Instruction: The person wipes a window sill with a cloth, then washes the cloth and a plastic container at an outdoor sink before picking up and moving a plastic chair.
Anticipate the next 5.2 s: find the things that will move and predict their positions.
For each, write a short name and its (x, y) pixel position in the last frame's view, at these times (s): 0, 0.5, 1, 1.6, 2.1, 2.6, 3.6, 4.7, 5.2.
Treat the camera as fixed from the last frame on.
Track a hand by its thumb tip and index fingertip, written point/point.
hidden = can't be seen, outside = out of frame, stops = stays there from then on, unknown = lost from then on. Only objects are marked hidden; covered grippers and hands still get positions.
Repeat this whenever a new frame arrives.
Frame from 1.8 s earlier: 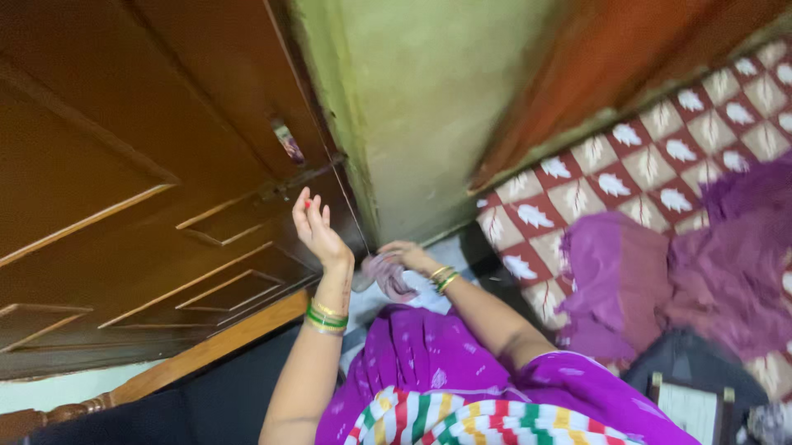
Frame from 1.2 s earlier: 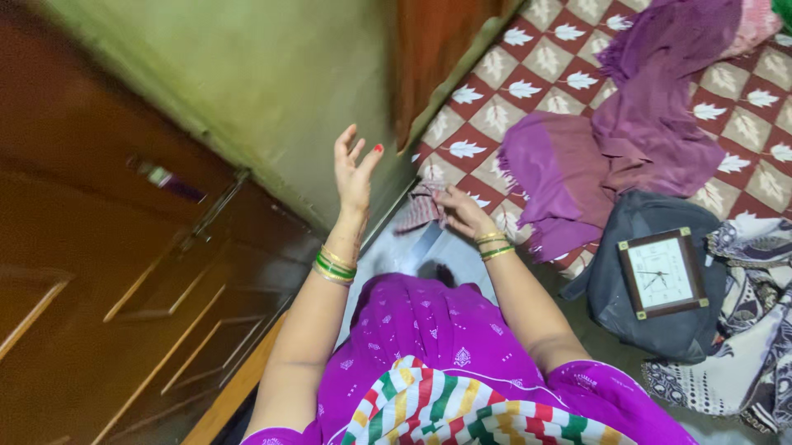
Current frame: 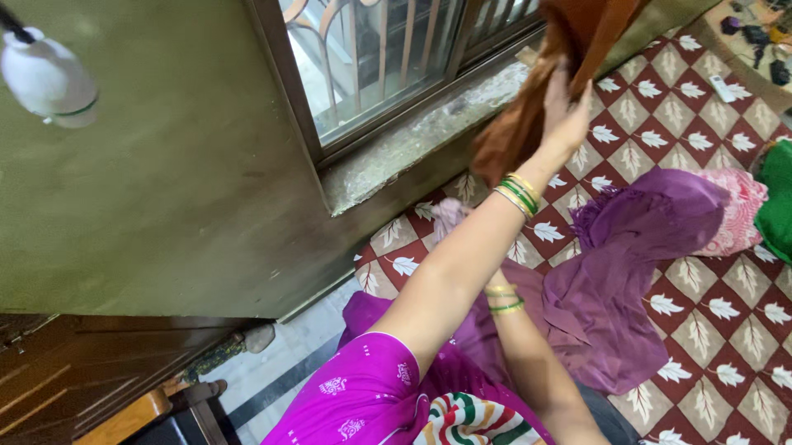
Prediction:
pink striped cleaning cloth: (448, 216) (349, 168) (442, 112) (507, 82) (514, 70) (527, 64) (551, 53) hidden hidden
rust-orange curtain: (559, 77) (587, 5) outside outside outside outside (660, 10) (671, 12) (654, 26)
left hand: (594, 81)/(560, 54) (587, 57)/(581, 39) (620, 41)/(617, 14) outside outside outside outside outside outside
right hand: (461, 223)/(460, 207) (354, 189)/(343, 173) (449, 119)/(446, 111) (483, 94)/(490, 74) (484, 83)/(489, 64) (564, 50)/(572, 39) (532, 64)/(539, 47) (572, 47)/(574, 43) (417, 132)/(413, 131)

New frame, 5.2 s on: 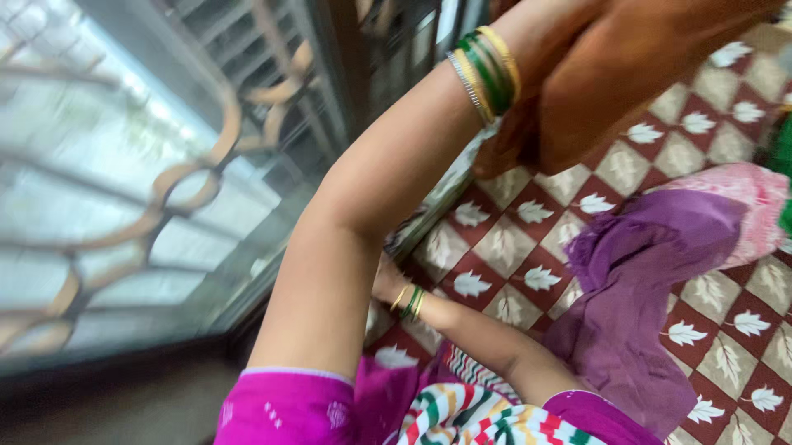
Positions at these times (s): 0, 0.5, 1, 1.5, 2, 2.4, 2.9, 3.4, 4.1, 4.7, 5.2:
pink striped cleaning cloth: hidden (307, 378) outside outside outside outside outside outside outside outside outside
rust-orange curtain: (625, 68) (479, 157) (292, 271) (337, 279) (337, 279) hidden hidden hidden hidden hidden hidden
right hand: (345, 264)/(341, 262) (309, 417)/(283, 421) (481, 444)/(468, 418) outside outside outside outside outside outside outside outside

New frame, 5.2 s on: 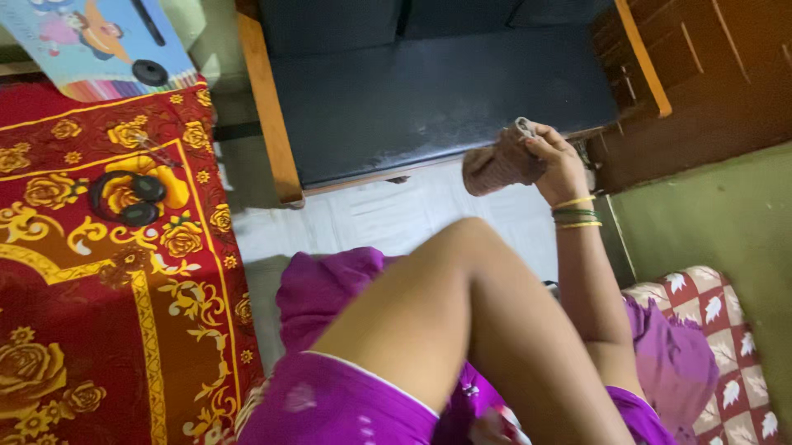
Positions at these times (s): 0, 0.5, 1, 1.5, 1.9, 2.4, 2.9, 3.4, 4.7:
pink striped cleaning cloth: (501, 161) (466, 158) (382, 220) (375, 245) (376, 243) (348, 265) (360, 258) (402, 227) (507, 178)
translucent plastic mug: (342, 273) (342, 273) (342, 273) (342, 273) (342, 273) (342, 272) (351, 264) (403, 237) (512, 186)
left hand: outside (448, 193)/(468, 180) (327, 249)/(330, 237) (331, 249)/(349, 239) (308, 280)/(314, 276) (293, 288)/(298, 286) (332, 260)/(330, 246) (380, 238)/(384, 217) (499, 167)/(509, 157)
right hand: (532, 139)/(526, 128) (483, 149)/(482, 140) (394, 215)/(394, 210) (387, 244)/(387, 240) (371, 243)/(372, 239) (353, 268)/(360, 263) (364, 261)/(374, 259) (394, 246)/(395, 232) (482, 186)/(485, 172)

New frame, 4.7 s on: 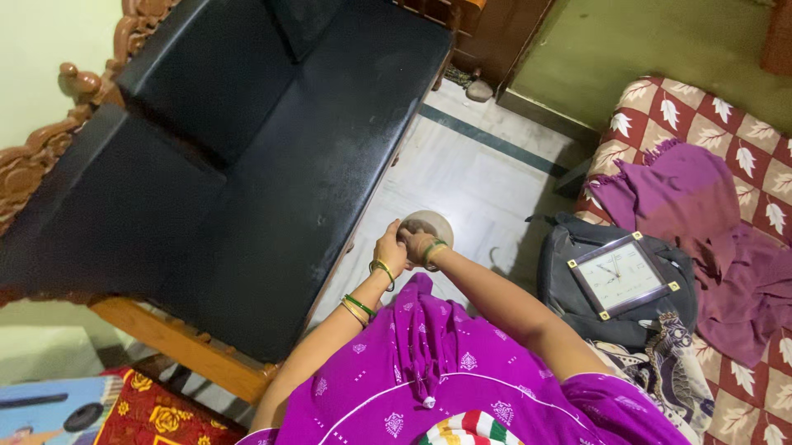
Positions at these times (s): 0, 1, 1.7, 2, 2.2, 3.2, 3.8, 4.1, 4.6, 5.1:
pink striped cleaning cloth: (416, 230) (427, 187) (424, 184) (421, 185) (418, 182) (411, 183) (422, 162) (419, 155) stops
translucent plastic mug: (426, 234) (447, 169) (437, 166) (433, 167) (428, 170) (414, 172) stops
left hand: (399, 244)/(398, 222) (419, 184)/(417, 158) (415, 181)/(409, 157) (410, 181)/(405, 158) (406, 181)/(400, 160) (395, 189)/(387, 166) (393, 184)/(384, 160) (395, 182)/(385, 156) (395, 185)/(385, 160) (393, 188)/(382, 163)
right hand: (403, 260)/(394, 241) (417, 201)/(420, 182) (416, 169)/(412, 174) (410, 173)/(407, 177) (407, 178)/(404, 178) (413, 169)/(407, 172) (422, 141)/(411, 144) (407, 141)/(403, 146) (408, 136)/(413, 154) (420, 149)/(408, 146)

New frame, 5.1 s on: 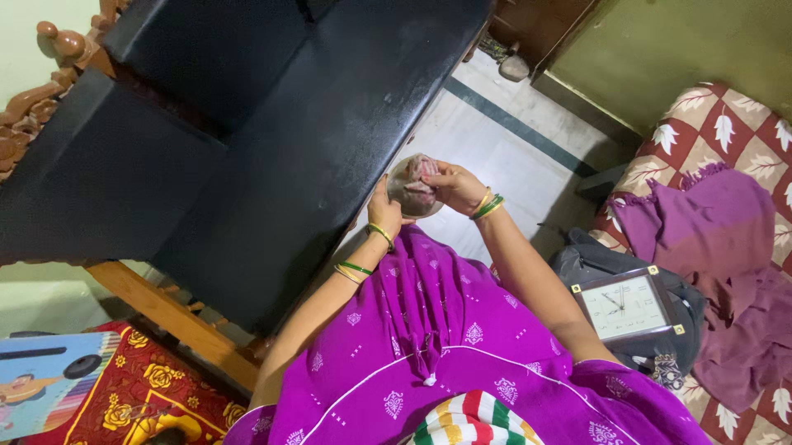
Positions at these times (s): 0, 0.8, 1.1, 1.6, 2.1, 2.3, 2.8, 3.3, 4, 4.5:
pink striped cleaning cloth: (422, 180) (436, 178) (435, 185) (437, 180) (460, 166) (474, 157) (480, 143) (477, 107) (475, 104) (460, 113)
translucent plastic mug: (416, 187) (424, 183) (425, 189) (429, 182) (449, 170) (457, 166) (469, 153) (470, 139) (462, 141) (455, 143)
left hand: (396, 202)/(388, 171) (408, 198)/(400, 170) (412, 200)/(404, 172) (410, 194)/(401, 166) (429, 183)/(421, 160) (440, 182)/(431, 157) (452, 168)/(443, 143) (449, 141)/(450, 119) (448, 132)/(450, 115) (441, 141)/(440, 122)
right hand: (428, 174)/(416, 165) (436, 148)/(424, 164) (431, 152)/(434, 172) (450, 164)/(429, 160) (462, 148)/(452, 147) (467, 154)/(463, 137) (472, 135)/(468, 136) (463, 95)/(471, 122) (468, 77)/(473, 105) (452, 113)/(449, 101)

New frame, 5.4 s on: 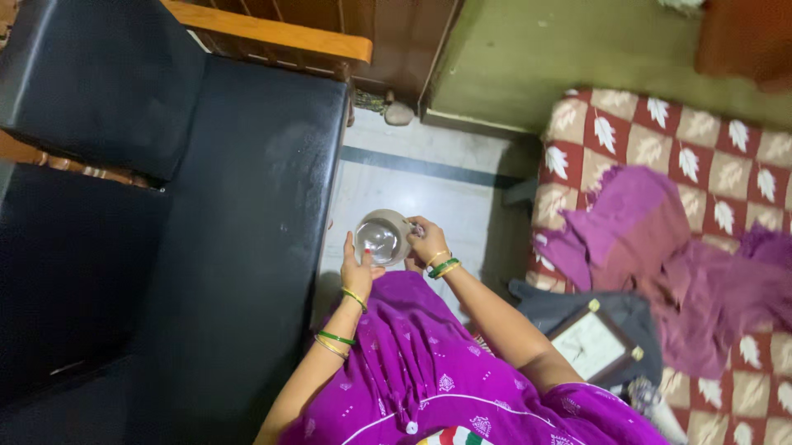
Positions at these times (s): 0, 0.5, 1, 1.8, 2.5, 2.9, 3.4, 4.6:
pink striped cleaning cloth: (416, 230) (450, 154) (363, 220) (274, 408) outside outside outside outside
translucent plastic mug: (382, 237) (421, 165) (335, 251) outside outside outside outside outside
left hand: (369, 252)/(351, 233) (388, 228)/(369, 219) (364, 276)/(325, 266) outside outside outside outside outside
right hand: (410, 234)/(407, 219) (444, 161)/(438, 150) (355, 229)/(344, 220) (259, 414)/(240, 400) outside outside outside outside

